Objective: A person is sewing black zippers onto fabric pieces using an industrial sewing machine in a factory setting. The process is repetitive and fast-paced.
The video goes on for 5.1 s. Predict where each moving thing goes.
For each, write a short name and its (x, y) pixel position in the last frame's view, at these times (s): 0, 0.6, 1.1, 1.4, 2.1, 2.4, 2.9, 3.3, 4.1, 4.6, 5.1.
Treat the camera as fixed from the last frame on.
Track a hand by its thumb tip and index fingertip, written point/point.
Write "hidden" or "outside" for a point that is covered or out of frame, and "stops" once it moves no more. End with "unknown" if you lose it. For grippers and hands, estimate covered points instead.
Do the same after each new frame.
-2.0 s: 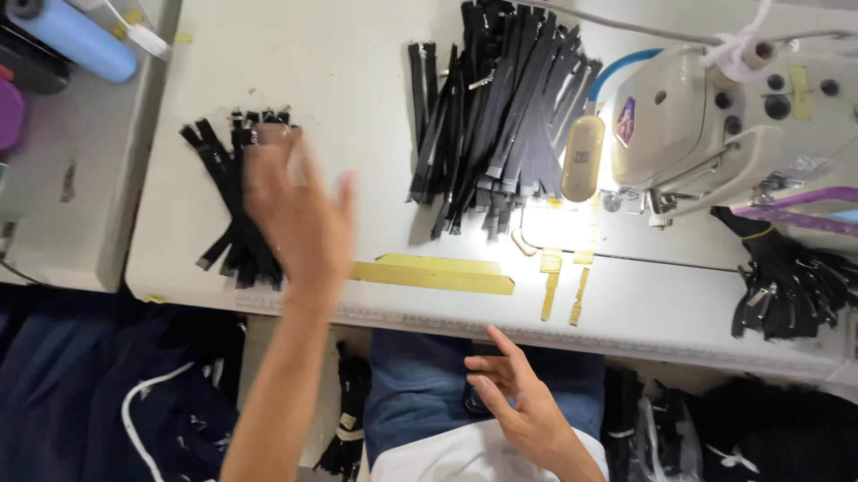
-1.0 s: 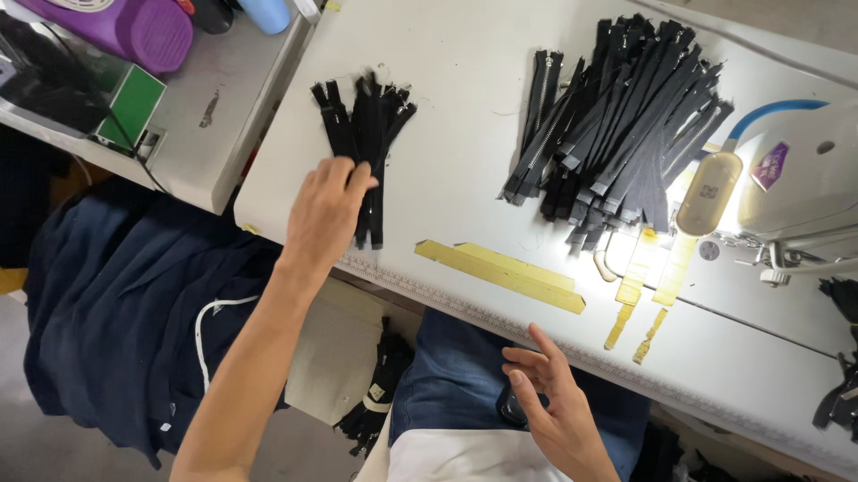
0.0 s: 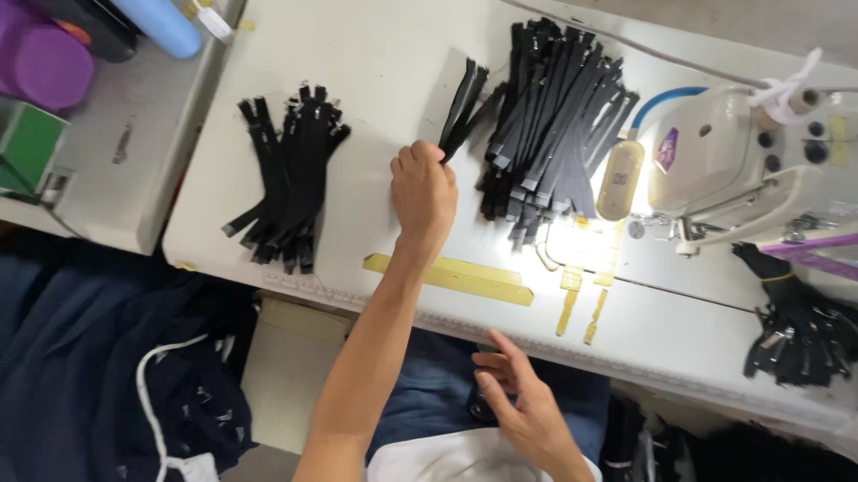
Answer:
black zipper with yellow sticker: (453, 131) (296, 161) (315, 164) (351, 154) (620, 363) (660, 324) (657, 324) (657, 318) (673, 330) stops
black zipper: hidden hidden hidden hidden (553, 128) (552, 122) (262, 169) (287, 178) hidden hidden hidden
black zipper: hidden hidden hidden hidden hidden hidden hidden hidden hidden (552, 140) (548, 300)
left hand: (436, 170)/(436, 157) (262, 222)/(281, 202) (295, 182)/(276, 167) (330, 191)/(324, 193) (557, 185)/(541, 175) (516, 142)/(503, 143) (209, 200)/(200, 202) (248, 236)/(244, 226) (512, 241)/(508, 217) (542, 205)/(530, 177) (532, 366)/(526, 367)
right hand: (482, 379)/(490, 333) (488, 367)/(488, 324) (489, 364)/(489, 324) (488, 357)/(489, 316) (603, 353)/(607, 340) (655, 326)/(710, 316) (639, 335)/(666, 324) (642, 332)/(665, 320) (651, 344)/(693, 326) (656, 338)/(694, 323) (564, 313)/(540, 291)

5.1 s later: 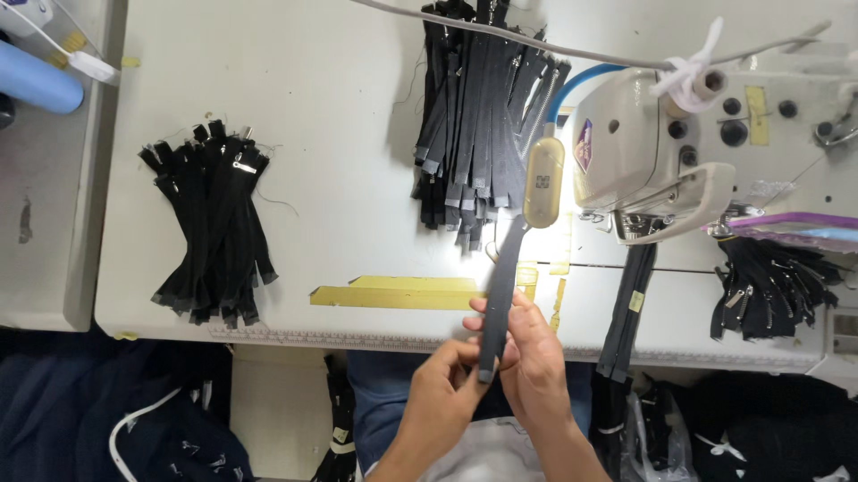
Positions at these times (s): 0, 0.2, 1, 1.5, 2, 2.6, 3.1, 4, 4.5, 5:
black zipper: (501, 295) (501, 293) (486, 335) (396, 308) (211, 229) hidden hidden hidden hidden hidden
black zipper: hidden hidden (440, 205) (371, 297) (155, 205) hidden hidden hidden hidden hidden
small bunch of black zippers: hidden hidden hidden hidden hidden hidden (438, 121) (368, 297) (183, 211) hidden
left hand: (494, 365)/(489, 367) (471, 369)/(469, 364) (418, 249)/(423, 250) (370, 333)/(380, 320) (208, 236)/(226, 241) (425, 185)/(401, 158) (435, 141)/(423, 143) (370, 317)/(377, 300) (173, 237)/(162, 228) (405, 189)/(384, 169)
right hand: (516, 308)/(495, 284) (505, 312)/(507, 284) (491, 359)/(497, 330) (396, 337)/(401, 311) (295, 369)/(309, 287) (477, 378)/(473, 342) (459, 269)/(479, 242) (367, 403)/(356, 380) (410, 389)/(404, 357) (423, 389)/(420, 357)

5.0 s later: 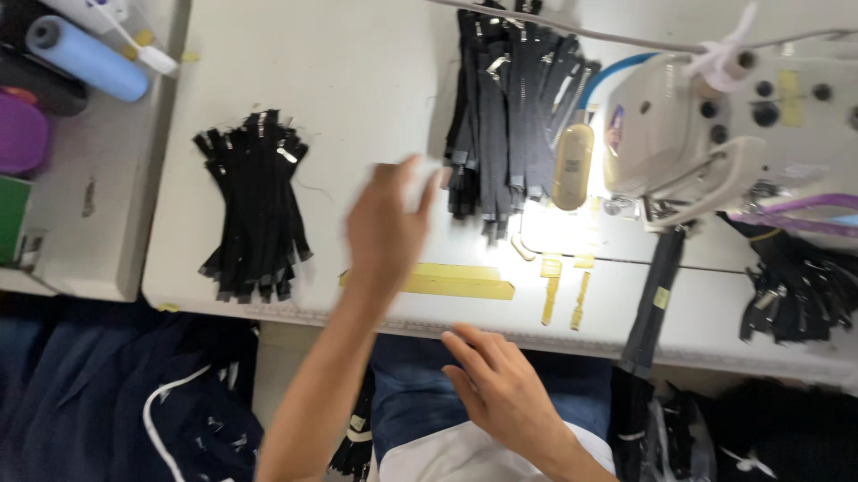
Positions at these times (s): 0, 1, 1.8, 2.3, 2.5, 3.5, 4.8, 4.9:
black zipper: hidden (457, 246) (223, 201) hidden hidden hidden hidden hidden
black zipper: hidden (491, 206) (264, 185) hidden hidden hidden hidden hidden
black zipper: hidden (524, 127) (524, 127) (524, 127) (527, 123) (387, 289) hidden hidden
left hand: (437, 176)/(417, 158) (449, 297)/(452, 302) (245, 233)/(251, 276) (286, 207)/(226, 185) (434, 249)/(418, 222) (386, 295)/(403, 289) (234, 211)/(188, 196) (239, 209)/(171, 196)
right hand: (448, 368)/(445, 336) (509, 288)/(506, 276) (450, 397)/(454, 370) (502, 240)/(523, 218) (531, 207)/(532, 224) (473, 163)/(479, 175) (459, 378)/(455, 359) (455, 379)/(449, 359)

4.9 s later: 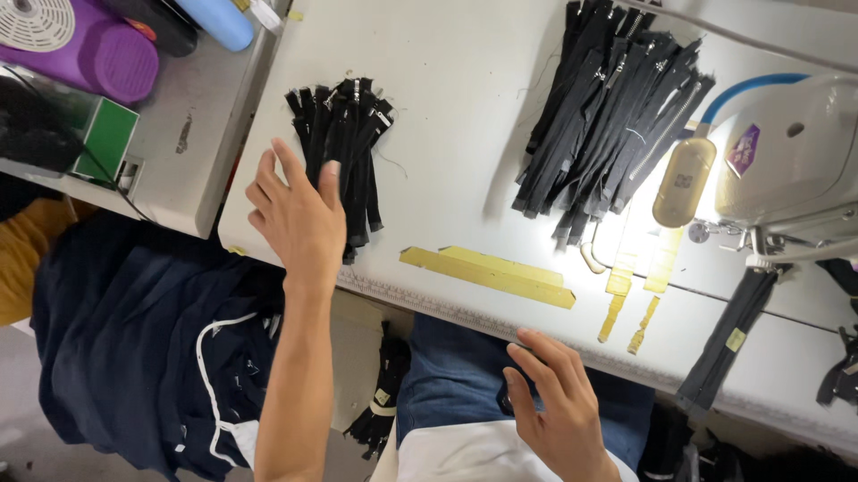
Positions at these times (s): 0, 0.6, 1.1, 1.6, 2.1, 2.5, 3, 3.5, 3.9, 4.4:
pile of black zippers: (335, 166) (376, 18) outside stops
black zipper: hidden hidden hidden (513, 175) (437, 205) (409, 195) stops
black zipper: hidden hidden hidden hidden hidden (548, 221) (548, 262) (551, 256) (381, 189) (378, 213)
black zipper: hidden hidden hidden hidden hidden (573, 230) (563, 257) (553, 282) (565, 269) (547, 300)
left hand: (331, 167)/(275, 144) (383, 55)/outside (462, 60)/(456, 33) (463, 227)/(462, 235) (430, 241)/(429, 218) (474, 252)/(469, 235) (527, 298)/(528, 288) (534, 285)/(536, 277) (349, 250)/(373, 197) (501, 317)/(506, 294)
right hand: (511, 371)/(510, 349) (522, 357)/(524, 336) (523, 342)/(523, 320) (585, 251)/(602, 235) (582, 209)/(605, 191) (554, 297)/(554, 287) (488, 377)/(478, 364) (531, 318)/(556, 296) (561, 309)/(563, 291) (566, 342)/(577, 314)

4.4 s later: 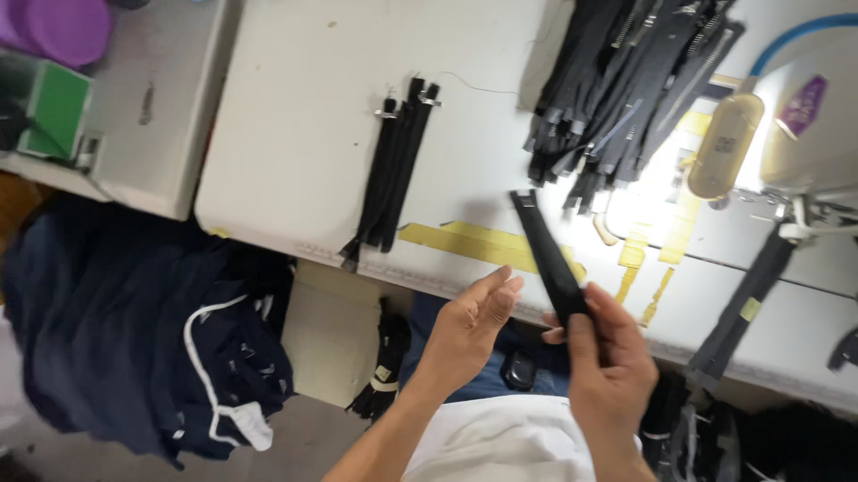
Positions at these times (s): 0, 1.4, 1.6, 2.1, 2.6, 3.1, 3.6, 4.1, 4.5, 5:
black zipper: (405, 167) (405, 167) (405, 167) (405, 167) (405, 167) (405, 167) (405, 167) (405, 167) (364, 112) (358, 117)
black zipper: (556, 274) (464, 278) (374, 190) hidden hidden hidden hidden hidden hidden hidden
black zipper: hidden (491, 283) (412, 209) hidden hidden hidden hidden hidden hidden hidden
black zipper: hidden hidden hidden (605, 154) (543, 242) (516, 274) (476, 261) (348, 144) (295, 106) hidden
black zipper: hidden hidden hidden hidden (637, 151) (548, 281) (493, 295) (372, 160) (324, 122) hidden
left hand: (510, 296)/(511, 269) (487, 281)/(495, 275) (402, 206)/(401, 179) (454, 227)/(460, 198) (548, 231)/(559, 237) (502, 267)/(515, 299) (498, 293)/(502, 279) (379, 180)/(335, 142) (358, 150)/(338, 123) (477, 212)/(489, 193)
right hand: (577, 318)/(588, 288) (485, 375)/(482, 340) (528, 347)/(539, 300) (573, 196)/(597, 190) (606, 224)/(627, 236) (548, 352)/(548, 362) (522, 392)/(520, 394) (547, 348)/(542, 351) (578, 171)/(601, 156) (571, 133)/(566, 125)

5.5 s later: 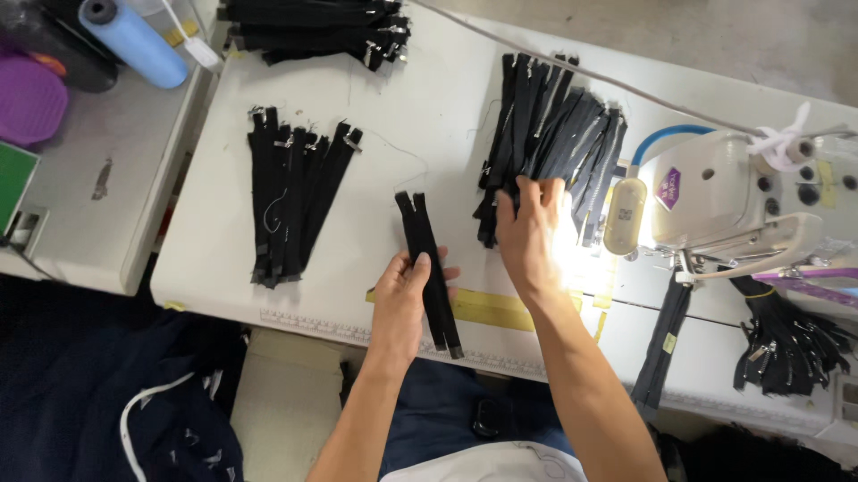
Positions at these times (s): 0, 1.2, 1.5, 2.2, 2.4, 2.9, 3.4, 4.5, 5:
black zipper: (429, 274) (436, 293) (448, 275) (392, 275) (281, 190) hidden hidden hidden hidden
black zipper: hidden (478, 258) (482, 259) (408, 273) (302, 194) hidden hidden hidden hidden
black zipper: hidden hidden hidden hidden hidden (498, 155) (497, 242) (460, 304) (342, 233)
black zipper: hidden hidden hidden hidden hidden hidden hidden (415, 263) (352, 218)
left hand: (428, 255)/(436, 250) (453, 275)/(456, 276) (451, 282)/(441, 267) (407, 264)/(413, 269) (284, 179)/(287, 181) (509, 172)/(476, 158) (493, 292)/(481, 299) (428, 291)/(417, 263) (348, 249)/(337, 225)
right hand: (502, 194)/(522, 181) (476, 330)/(488, 306) (473, 298)/(477, 276) (449, 343)/(445, 325) (466, 327)/(457, 317) (495, 277)/(485, 264) (506, 250)/(512, 233) (462, 323)/(477, 283) (438, 348)/(433, 316)

